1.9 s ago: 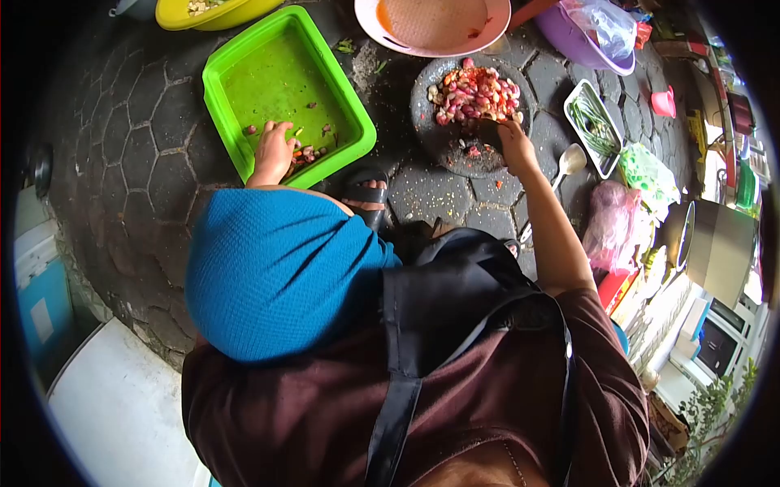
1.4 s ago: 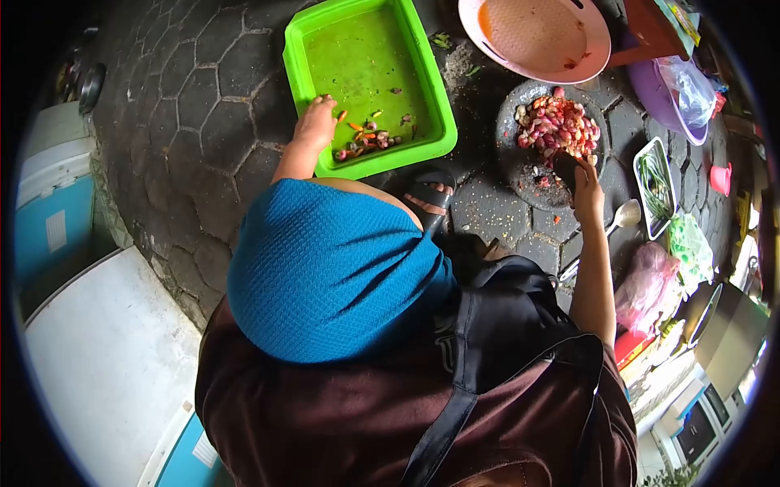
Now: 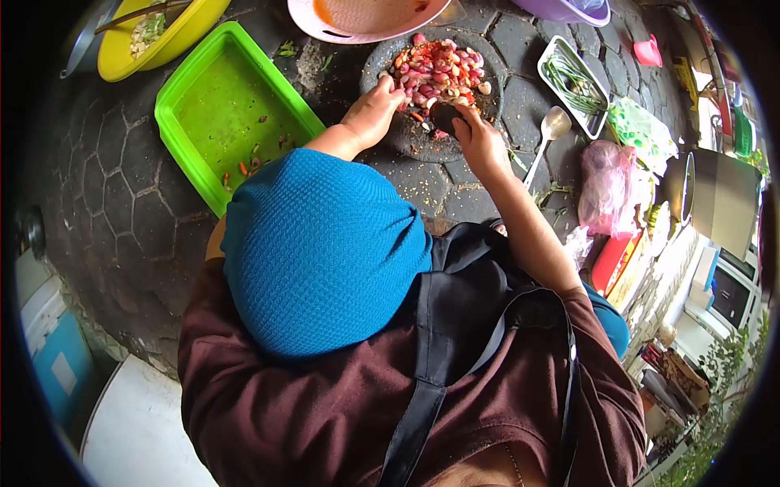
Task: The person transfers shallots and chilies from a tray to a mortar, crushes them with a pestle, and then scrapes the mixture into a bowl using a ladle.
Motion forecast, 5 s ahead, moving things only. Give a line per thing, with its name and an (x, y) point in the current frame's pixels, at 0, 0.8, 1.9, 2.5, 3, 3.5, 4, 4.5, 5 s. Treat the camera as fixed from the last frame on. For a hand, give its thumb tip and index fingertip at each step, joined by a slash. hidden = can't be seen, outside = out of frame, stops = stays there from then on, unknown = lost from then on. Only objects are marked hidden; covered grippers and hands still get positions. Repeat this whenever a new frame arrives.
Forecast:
dark stone pestle: (447, 118) (458, 112) (450, 111) (454, 127) (455, 129) (420, 107) (446, 131) (440, 121) (467, 127)
left hand: (396, 105)/(403, 102) (384, 100)/(389, 88) (262, 171)/(255, 147) (272, 116)/(271, 111) (393, 110)/(404, 102) (248, 182)/(235, 161) (280, 162)/(279, 144) (276, 159)/(273, 148) (386, 127)/(389, 119)
right hand: (457, 123)/(461, 108) (468, 120)/(471, 105) (463, 111)/(465, 98) (468, 129)/(471, 115) (466, 132)/(469, 118) (423, 109)/(428, 98) (458, 130)/(461, 113) (446, 127)/(449, 108) (479, 129)/(482, 117)

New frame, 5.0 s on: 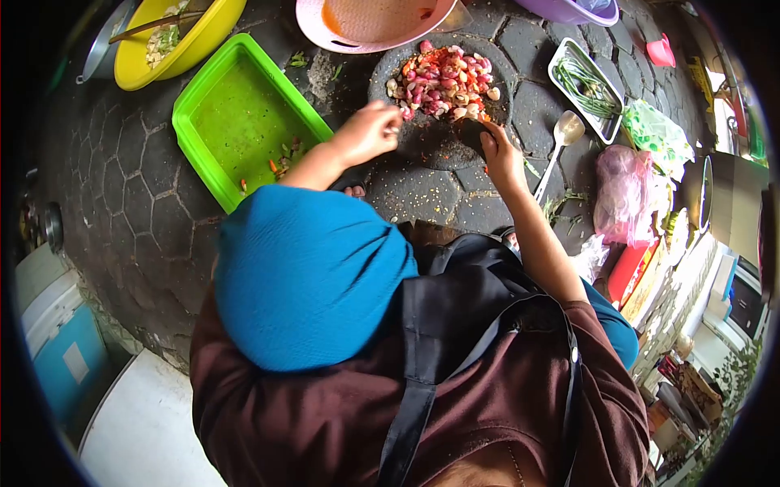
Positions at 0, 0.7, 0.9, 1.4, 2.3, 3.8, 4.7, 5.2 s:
dark stone pestle: (474, 134) (438, 118) (432, 114) (446, 114) (462, 112) (471, 116) (464, 113) (480, 148)
left hand: (392, 135)/(394, 127) (396, 145)/(393, 138) (399, 150)/(395, 143) (409, 143)/(402, 137) (414, 128)/(420, 119) (430, 130)/(433, 124) (289, 141)/(285, 130) (264, 186)/(254, 175)
right hand: (486, 135)/(489, 123) (441, 128)/(444, 109) (437, 116)/(440, 103) (449, 109)/(452, 97) (471, 123)/(474, 102) (483, 115)/(486, 102) (470, 117)/(474, 102) (500, 135)/(510, 123)

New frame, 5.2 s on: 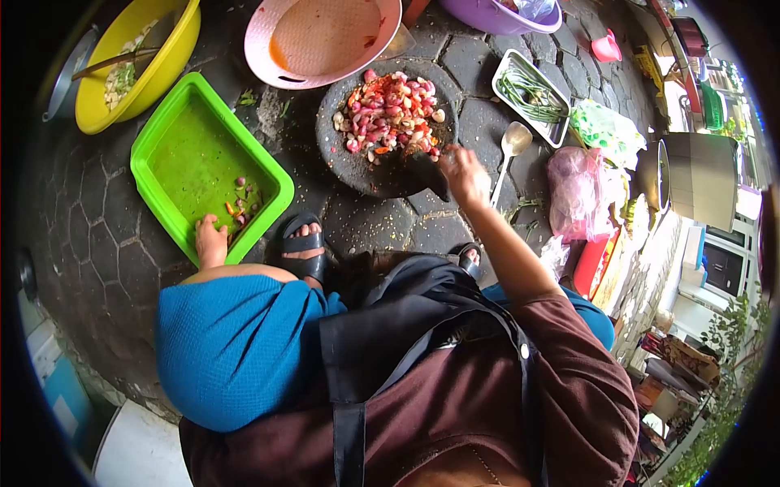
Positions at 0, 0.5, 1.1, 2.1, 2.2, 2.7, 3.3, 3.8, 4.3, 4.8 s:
green plastic tray: (210, 168) (210, 168) (210, 168) (210, 168) (210, 168) (205, 183) (193, 205) (186, 194) (228, 121) (430, 15)
dark stone pestle: (429, 174) (429, 174) (429, 174) (429, 174) (426, 165) (369, 151) (388, 142) (378, 145) (417, 166) (417, 166)
handful of shallots and chilies: (244, 207) (244, 207) (244, 207) (244, 207) (244, 207) (236, 219) (232, 237) (237, 231) (286, 169) (343, 129)
left hand: (223, 229)/(213, 218) (211, 240)/(205, 226) (233, 215)/(227, 210) (182, 196)/(165, 189) (169, 224)/(153, 226) (180, 232)/(176, 230) (185, 258)/(170, 254) (185, 253)/(165, 249) (198, 189)/(169, 179) (324, 80)/(300, 52)
right hand: (447, 157)/(456, 144) (489, 96)/(498, 99) (495, 97)/(499, 95) (421, 179)/(439, 149) (419, 177)/(435, 148) (368, 168)/(376, 138) (385, 158)/(389, 129) (359, 155)/(351, 132) (300, 158)/(290, 139) (340, 123)/(334, 99)

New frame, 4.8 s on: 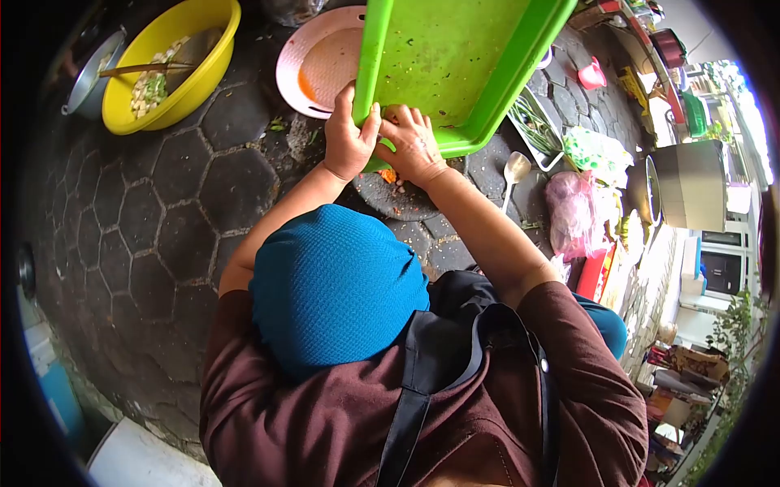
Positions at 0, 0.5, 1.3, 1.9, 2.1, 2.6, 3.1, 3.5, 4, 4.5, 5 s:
green plastic tray: (453, 58) (511, 75) (515, 67) (495, 53) (497, 52) (458, 50) (321, 96) (220, 178) (232, 220) (237, 215) (237, 215)
dark stone pestle: (439, 188) (439, 188) (439, 188) (439, 188) (439, 188) (439, 188) (439, 188) (438, 183) (400, 155) (410, 166) (417, 180)
handful of shallots and chilies: (378, 153) (421, 129) (418, 156) hidden hidden hidden hidden hidden hidden hidden hidden
left hand: (376, 106)/(358, 80) (415, 108)/(419, 86) (404, 111)/(409, 86) (385, 108)/(386, 83) (384, 108)/(385, 83) (360, 114)/(348, 91) (275, 166)/(245, 156) (220, 251)/(192, 252) (277, 260)/(257, 255) (327, 252)/(320, 241) (284, 262)/(270, 243)
right hand: (379, 146)/(376, 125) (431, 144)/(423, 129) (446, 147)/(429, 127) (453, 149)/(440, 131) (455, 135)/(443, 114) (448, 134)/(443, 120) (409, 211)/(401, 204) (436, 196)/(452, 173) (404, 165)/(413, 144) (415, 171)/(421, 152) (423, 189)/(430, 167)

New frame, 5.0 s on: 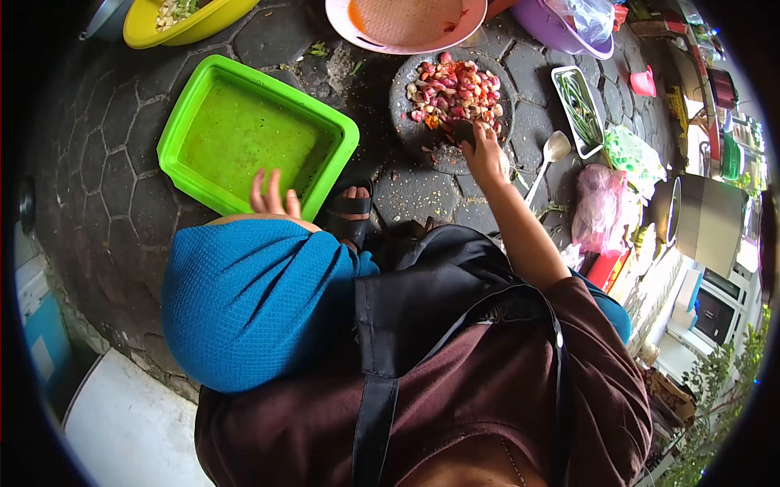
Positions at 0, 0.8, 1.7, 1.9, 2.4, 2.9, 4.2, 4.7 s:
dark stone pestle: (463, 133) (448, 107) (491, 127) (496, 125) (496, 131) (471, 137) (508, 139) (515, 121)
left hand: (305, 193)/(293, 171) (364, 213)/(382, 196) (365, 208)/(381, 192) stops
right hand: (467, 144)/(479, 123) (458, 115)/(466, 96) (494, 132)/(503, 121) (497, 135)/(508, 117) (496, 143)/(506, 123) (473, 148)/(483, 126) (507, 147)/(517, 130) (513, 127)/(524, 114)

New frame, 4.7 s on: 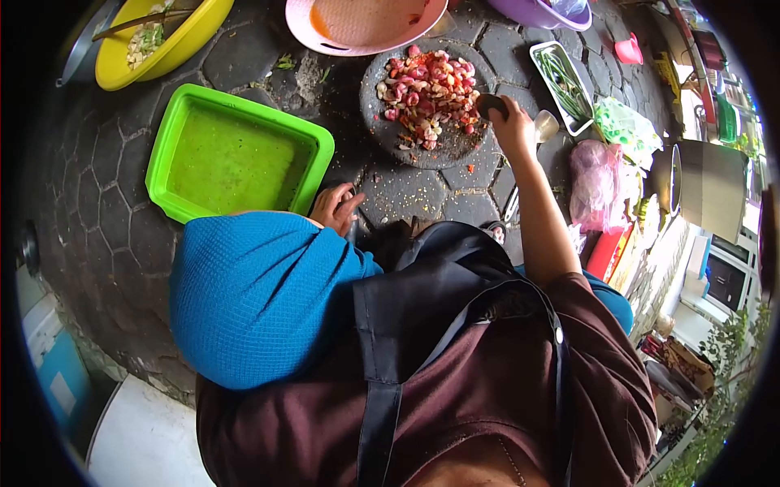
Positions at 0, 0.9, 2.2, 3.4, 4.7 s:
dark stone pestle: (491, 107) (471, 107) (457, 144) (442, 153) (472, 121)
right hand: (490, 113)/(501, 98) (472, 117)/(480, 96) (473, 149)/(479, 134) (504, 154)/(503, 148) (486, 121)/(488, 112)

